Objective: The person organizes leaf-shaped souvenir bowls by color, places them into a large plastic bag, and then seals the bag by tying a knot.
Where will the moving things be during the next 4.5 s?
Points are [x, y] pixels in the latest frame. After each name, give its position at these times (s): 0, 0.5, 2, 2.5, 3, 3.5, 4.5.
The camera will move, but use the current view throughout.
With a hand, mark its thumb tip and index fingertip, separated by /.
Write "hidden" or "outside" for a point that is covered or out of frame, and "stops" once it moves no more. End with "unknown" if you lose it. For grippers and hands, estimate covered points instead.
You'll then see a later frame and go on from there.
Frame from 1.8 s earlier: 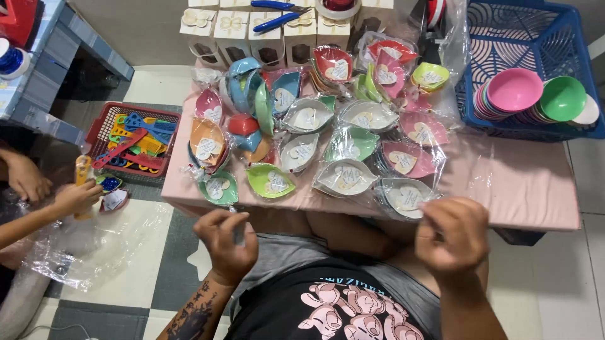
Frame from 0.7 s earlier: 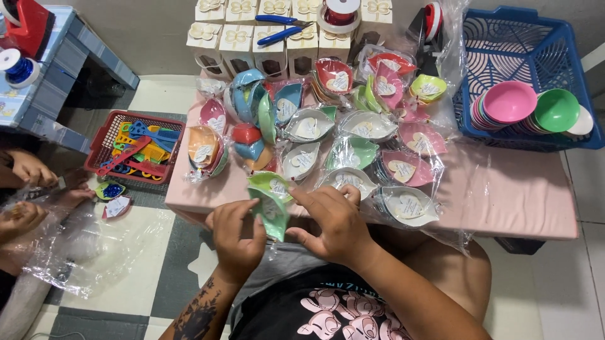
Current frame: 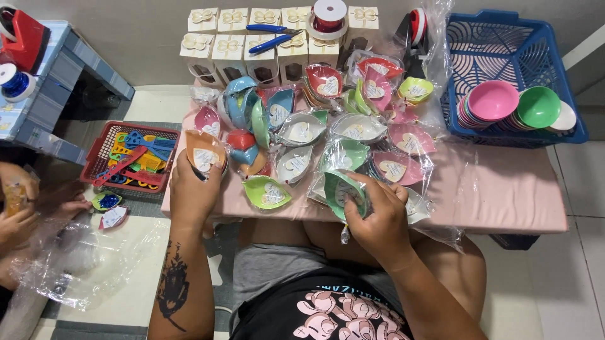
mint green leaf-shaped bowl: [345, 195] [351, 193] [463, 212] [455, 219] [428, 222] [418, 214] [483, 246]
orange leaf-shaped bowl: [204, 153] [210, 167] [461, 213] [443, 203] [424, 206] [416, 208] [506, 232]
pink leaf-shaped bowl: hidden hidden [416, 201] [404, 195] [391, 203] [393, 208] [468, 229]
mint green leaf-shaped bowl: hidden hidden hidden hidden hidden [383, 209] [458, 222]
blue leaf-shaped bowl: hidden [190, 165] [403, 200] [391, 197] [377, 205] [374, 209] [445, 220]
red leaf-shaped bowl: hidden [185, 165] [394, 198] [380, 195] [365, 202] [362, 209] [429, 215]
left hand: [218, 167]/[188, 152] [212, 179]/[179, 153] [430, 226]/[414, 181] [416, 221]/[396, 173] [403, 233]/[388, 181] [398, 235]/[384, 184] [438, 233]/[452, 175]
right hand: [349, 198]/[347, 176] [353, 196]/[354, 174] [468, 205]/[455, 191] [471, 220]/[440, 171] [393, 228]/[413, 179] [393, 234]/[404, 176] [422, 244]/[470, 200]

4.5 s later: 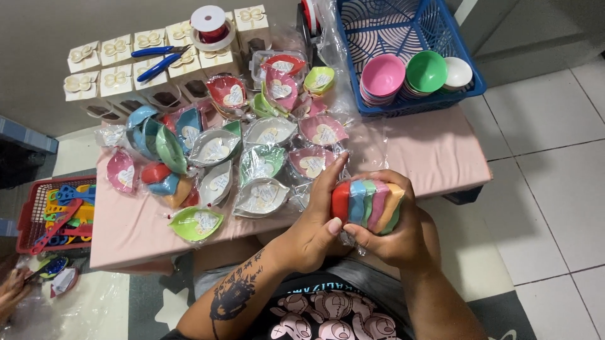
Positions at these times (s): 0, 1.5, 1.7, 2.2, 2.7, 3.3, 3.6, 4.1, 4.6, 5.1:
mint green leaf-shaped bowl: [391, 219] [386, 216] [382, 218] [382, 215] [380, 216] [382, 208] [444, 145] [437, 150] stops
orange leaf-shaped bowl: [389, 206] [387, 201] [382, 202] [379, 201] [378, 201] [349, 191] [340, 189] [344, 211] [338, 225] [315, 248]
pink leaf-shaped bowl: [378, 205] [373, 200] [370, 198] [368, 200] [367, 200] [320, 182] hidden hidden hidden hidden
mint green leaf-shaped bowl: [369, 201] [365, 190] [360, 191] [358, 197] [357, 190] hidden hidden hidden hidden hidden
blue leaf-shaped bowl: [357, 202] [354, 194] [350, 196] [347, 198] [346, 194] hidden hidden hidden hidden hidden
left hand: [338, 221]/[344, 159] [368, 207]/[365, 167] [367, 210]/[361, 168] [332, 198]/[358, 167] [355, 206]/[358, 171] [340, 195]/[323, 160] [321, 186]/[315, 158] [326, 213]/[313, 184] [331, 225]/[326, 202] [308, 266]/[294, 233]
right hand: [342, 232]/[375, 177] [354, 206]/[373, 168] [350, 206]/[365, 169] [335, 221]/[365, 173] [341, 214]/[362, 170] [347, 230]/[366, 167] [427, 143]/[451, 116] [414, 207]/[418, 155] [338, 252]/[336, 222] [321, 289]/[314, 249]

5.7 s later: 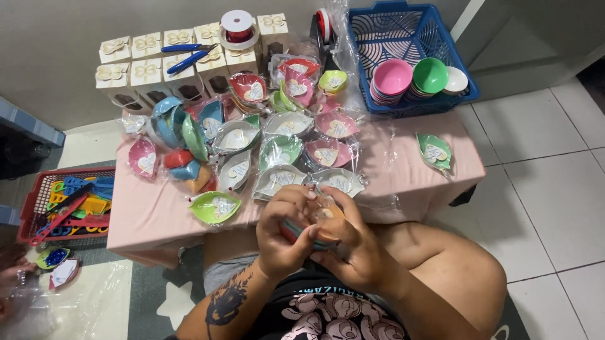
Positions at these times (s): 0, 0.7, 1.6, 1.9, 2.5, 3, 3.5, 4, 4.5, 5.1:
orange leaf-shaped bowl: [326, 217] [450, 125] [438, 118] [440, 117] [396, 134] [392, 134] [406, 129] stops
pink leaf-shaped bowl: hidden hidden hidden hidden [423, 128] [423, 128] [423, 128] [425, 130] [430, 128] [369, 174]
left hand: [316, 229]/[301, 220] [377, 142]/[373, 94] [358, 170]/[351, 139] [358, 170]/[351, 141] [358, 175]/[350, 147] stops
right hand: [314, 257]/[313, 228] [410, 162]/[428, 142] [407, 140]/[419, 127] [413, 137]/[422, 126] [379, 155]/[378, 149] [375, 161]/[375, 147] [420, 148]/[429, 135] [425, 151]/[430, 147] [429, 145]/[430, 147] [378, 190]/[386, 191]

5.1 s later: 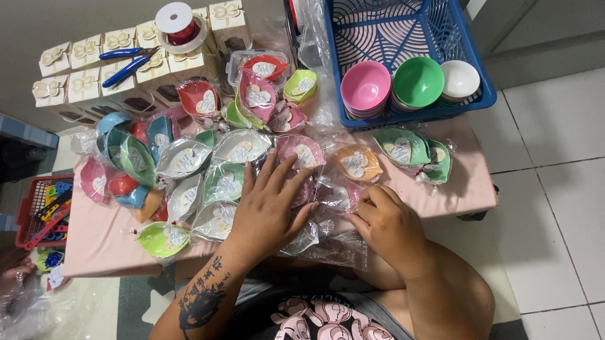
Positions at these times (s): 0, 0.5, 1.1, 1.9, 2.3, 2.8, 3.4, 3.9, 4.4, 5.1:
mint green leaf-shaped bowl: [402, 147] [402, 147] [402, 147] [402, 147] [402, 147] [402, 147] [402, 147] [396, 155] [397, 155] [340, 245]
left hand: [316, 204]/[310, 169] [317, 204]/[310, 170] [316, 204]/[311, 170] [315, 205]/[311, 170] [319, 206]/[313, 170] [324, 213]/[320, 173] [324, 212]/[321, 172] [340, 250]/[353, 204] [329, 244]/[335, 211] [311, 254]/[335, 252]
right hand: [351, 214]/[361, 216] [359, 209]/[363, 214] [359, 207]/[355, 198] [368, 177]/[358, 180] [366, 174]/[362, 163] [361, 173]/[360, 153] [367, 180]/[368, 157] [417, 177]/[413, 167] [410, 181]/[409, 172] [372, 260]/[361, 253]

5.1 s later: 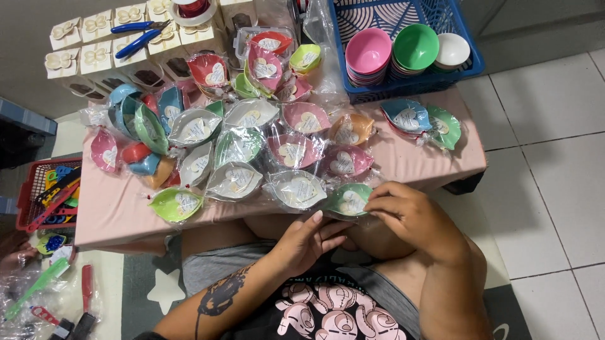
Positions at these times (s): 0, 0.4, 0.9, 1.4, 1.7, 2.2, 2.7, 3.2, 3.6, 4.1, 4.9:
mint green leaf-shaped bowl: [348, 200] [347, 187] [350, 179] stops
blue leaf-shaped bowl: [406, 115] [406, 115] [406, 115] [406, 115] [408, 112] [410, 106] [363, 122] [356, 115] stops
red leaf-shaped bowl: hidden hidden hidden hidden hidden hidden [400, 101] [403, 108] [405, 113] [416, 105] [362, 158]
left hand: [318, 215]/[340, 215] [333, 200]/[341, 206] [338, 191]/[354, 204] [352, 246]/[362, 249] [322, 233]/[326, 233] [322, 241]/[323, 235] [323, 242]/[320, 237] [329, 238]/[320, 233] [324, 241]/[319, 235] [319, 241]/[319, 234] [319, 243]/[322, 236]
right hand: [377, 214]/[367, 209] [366, 198]/[359, 193] [367, 191]/[360, 187] [417, 140]/[420, 121] [413, 138]/[417, 129] [420, 128]/[427, 120] [377, 132]/[380, 126] [367, 123]/[372, 112] [405, 135]/[412, 117] [428, 130]/[428, 119] [383, 175]/[382, 167]

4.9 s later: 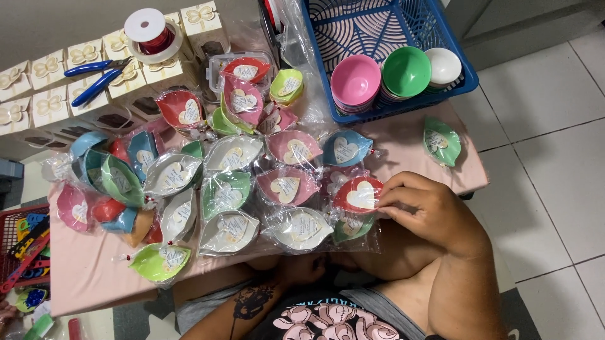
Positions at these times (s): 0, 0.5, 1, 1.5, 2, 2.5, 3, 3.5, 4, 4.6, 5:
mint green leaf-shaped bowl: [441, 142] [441, 142] [441, 142] [441, 142] [435, 145] [385, 211] [354, 222] [356, 220] [352, 224] [350, 218] [350, 218]
red leaf-shaped bowl: [359, 195] [353, 191] [343, 180] stops
left hand: [319, 269]/[322, 261] [320, 268]/[323, 258] [319, 269]/[321, 260] [320, 268]/[322, 259] [321, 269]/[322, 263] [319, 270]/[321, 262] [340, 265]/[349, 258] [343, 230]/[359, 244] [353, 241]/[374, 246] [275, 304]/[293, 304] [299, 259]/[310, 264]
right hand: [383, 213]/[382, 205] [377, 211]/[376, 205] [367, 202]/[357, 190] [423, 165]/[426, 151] [452, 169]/[451, 156] [413, 224]/[406, 217] [381, 232]/[363, 221] [378, 232]/[362, 224] [367, 229]/[356, 200] [372, 172]/[371, 162] [275, 91]/[294, 67]

